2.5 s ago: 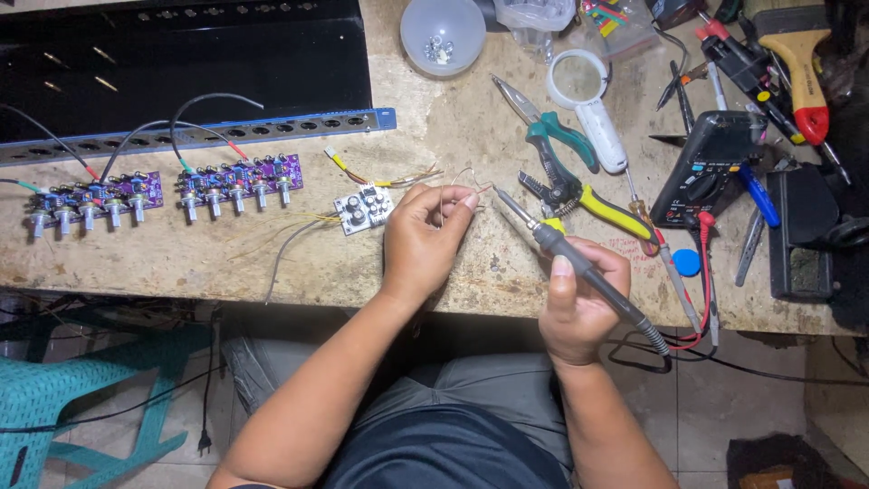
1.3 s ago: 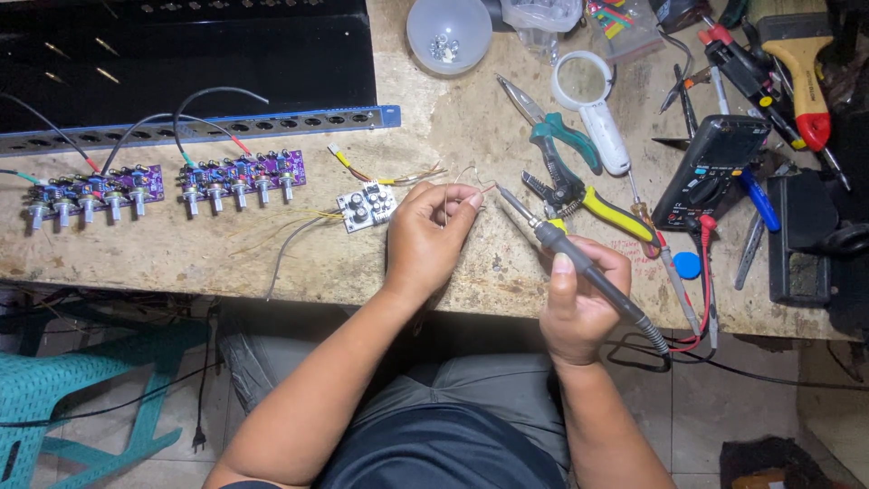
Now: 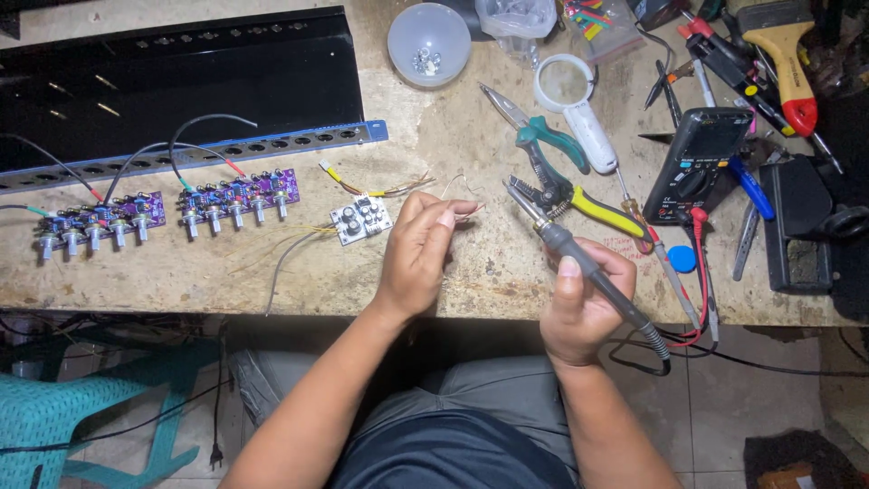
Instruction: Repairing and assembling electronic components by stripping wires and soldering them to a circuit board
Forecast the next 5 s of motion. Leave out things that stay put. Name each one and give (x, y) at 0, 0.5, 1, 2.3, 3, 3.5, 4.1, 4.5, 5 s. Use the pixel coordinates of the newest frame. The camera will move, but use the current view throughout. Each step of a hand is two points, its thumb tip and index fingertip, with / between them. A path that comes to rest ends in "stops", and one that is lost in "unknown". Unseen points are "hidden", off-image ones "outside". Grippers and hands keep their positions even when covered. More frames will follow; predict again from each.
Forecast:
grey soldering iron: (584, 264) (578, 262) (568, 261) (555, 260) (554, 259) (564, 258) (602, 272) hidden outside
thin red, black and orange wire bundle: (462, 216) (461, 216) (463, 208) (463, 205) (464, 204) (462, 206) (448, 205) (445, 215) (460, 226)
left hand: (449, 213)/(472, 207) (472, 217)/(470, 206) (466, 209)/(466, 206) (461, 208)/(462, 206) (461, 207)/(462, 206) (460, 208)/(461, 206) (448, 211)/(451, 205) (448, 222)/(448, 218) (459, 232)/(464, 223)
right hand: (571, 262)/(586, 251) (570, 261)/(586, 250) (558, 260)/(575, 249) (551, 259)/(568, 248) (550, 257)/(569, 247) (556, 257)/(573, 245) (589, 262)/(619, 254) outside (862, 261)/outside

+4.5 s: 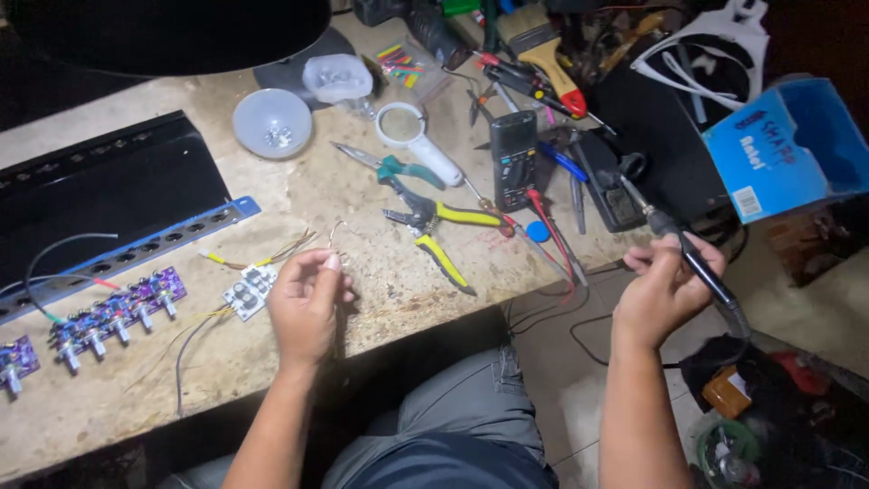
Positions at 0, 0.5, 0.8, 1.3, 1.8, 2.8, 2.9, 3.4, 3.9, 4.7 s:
grey soldering iron: (683, 247) (664, 222) (548, 231) (548, 231) (548, 231) (548, 231) hidden hidden hidden hidden
thin red, black and orange wire bundle: (333, 257) (349, 261) (367, 292) (341, 298) (314, 309) (343, 256) (349, 239) (356, 216) (360, 216) (338, 221)
small white circuit board with blue underside: (251, 289) (251, 289) (251, 289) (251, 289) (251, 289) (251, 289) (251, 289) (254, 285) (270, 303) (274, 317)
left hand: (335, 262)/(335, 259) (348, 266)/(350, 257) (365, 295)/(364, 284) (328, 282)/(321, 263) (316, 312)/(310, 304) (287, 321)/(268, 315) (265, 322)/(238, 314) (275, 318)/(234, 266) (273, 324)/(249, 280) (287, 338)/(261, 293)
right hand: (671, 244)/(683, 240) (649, 188)/(652, 184) (632, 194)/(642, 188) (341, 350)/(340, 318) (325, 336)/(321, 317) (361, 261)/(353, 259) (367, 243)/(358, 242) (370, 224)/(361, 205) (332, 249)/(326, 242) (342, 230)/(329, 208)

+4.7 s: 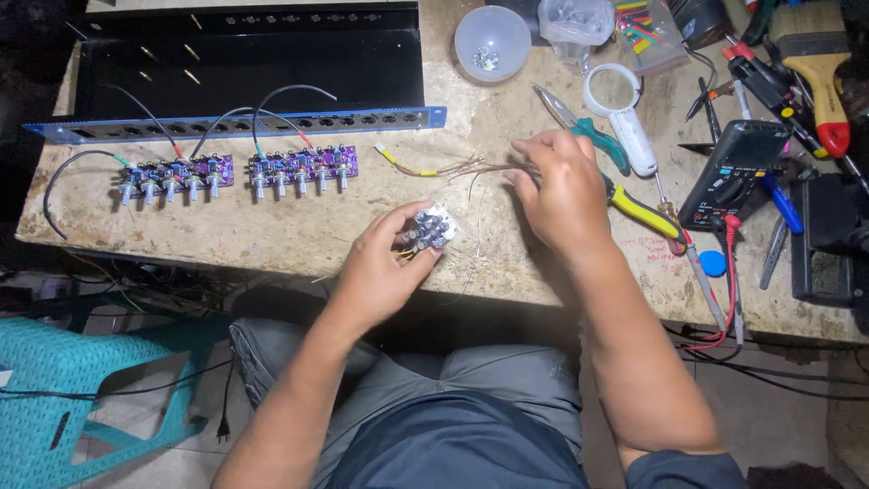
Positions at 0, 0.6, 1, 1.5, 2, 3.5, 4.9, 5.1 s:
thin red, black and orange wire bundle: (516, 167) (529, 159) (504, 229) (470, 287) (454, 286) (448, 288) (461, 277) (463, 279)
left hand: (432, 255)/(426, 205) (411, 230)/(446, 207) (501, 248)/(502, 223) (468, 264)/(462, 260) (443, 257)/(451, 247) (442, 266)/(448, 257) (468, 279)/(461, 280) (468, 283)/(457, 275)
right hand: (513, 177)/(512, 151) (539, 160)/(536, 155) (517, 237)/(513, 221) (475, 301)/(473, 282) (461, 314)/(456, 298) (468, 311)/(462, 305) (479, 302)/(476, 297) (485, 298)/(482, 294)

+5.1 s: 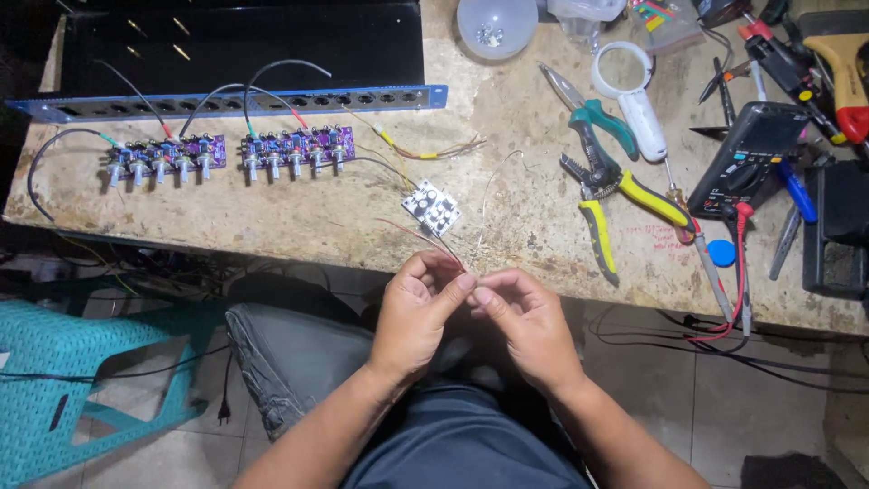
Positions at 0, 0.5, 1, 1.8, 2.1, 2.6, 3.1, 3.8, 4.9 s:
thin red, black and orange wire bundle: (462, 266) (465, 274) (476, 273) (475, 284) (472, 278) (463, 284) (459, 277) (443, 269) (414, 254)
left hand: (467, 270)/(455, 263) (470, 294)/(441, 274) (476, 299)/(450, 281) (464, 331)/(478, 310) (462, 307)/(469, 298) (459, 312)/(469, 307) (455, 284)/(461, 274) (434, 281)/(438, 274) (407, 262)/(415, 258)
right hand: (484, 286)/(481, 282) (470, 288)/(473, 284) (483, 277)/(480, 285) (479, 267)/(459, 267) (469, 271)/(452, 269) (463, 274)/(447, 270) (464, 263)/(453, 270) (473, 251)/(460, 240) (446, 227)/(434, 187)

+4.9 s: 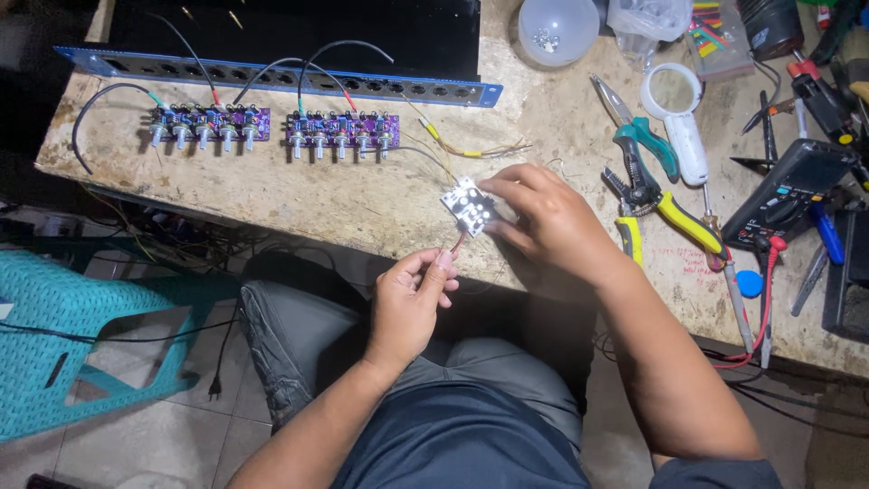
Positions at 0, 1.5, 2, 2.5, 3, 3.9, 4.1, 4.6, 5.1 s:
thin red, black and orange wire bundle: (454, 250) (484, 252) (485, 251) (480, 252) (480, 256) (476, 271) (481, 253) (509, 230) (534, 212)
small white circuit board with blue underside: (470, 206) (490, 199) (490, 199) (490, 199) (490, 199) (486, 199) (491, 199) (538, 170) (552, 165)
left hand: (447, 256)/(453, 254) (477, 259)/(480, 258) (477, 262)/(479, 260) (479, 260)/(480, 248) (481, 264)/(484, 250) (465, 238)/(465, 235) (470, 220)/(467, 221) (494, 201)/(496, 206) (519, 190)/(513, 197)
right hand: (491, 227)/(485, 186) (493, 255)/(491, 253) (496, 252)/(495, 252) (497, 254)/(496, 253) (502, 252)/(500, 239) (488, 234)/(510, 176) (491, 226)/(515, 179) (524, 205)/(566, 166) (538, 194)/(579, 157)

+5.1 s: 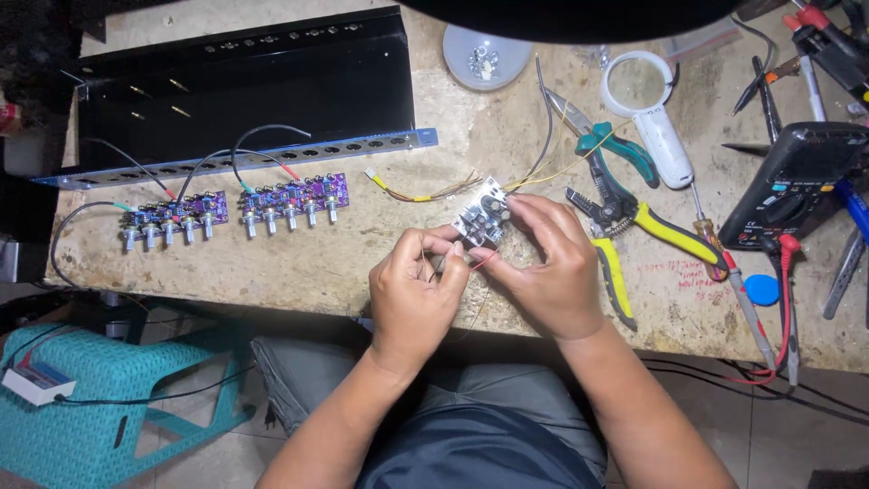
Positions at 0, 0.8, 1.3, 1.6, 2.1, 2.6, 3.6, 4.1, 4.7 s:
thin red, black and orange wire bundle: (470, 269) (461, 282) (457, 284) (458, 285) (450, 290) (448, 305) (444, 306) (445, 308) (424, 325)
small white circuit board with blue underside: (483, 215) (474, 223) (468, 225) (465, 230) (467, 251) (452, 243) (446, 243) stops
left hand: (451, 248)/(445, 257) (445, 259)/(441, 265) (442, 261)/(438, 265) (446, 264)/(443, 265) (449, 267)/(446, 261) (447, 275)/(420, 258) (446, 280)/(420, 237) (446, 279)/(414, 233) (401, 292)/(359, 249)
right hand: (475, 246)/(511, 202) (477, 255)/(498, 205) (473, 256)/(491, 206) (472, 261)/(487, 210) (452, 271)/(461, 218) (442, 275)/(445, 241) (455, 275)/(435, 234) (458, 279)/(438, 236) (565, 276)/(567, 259)

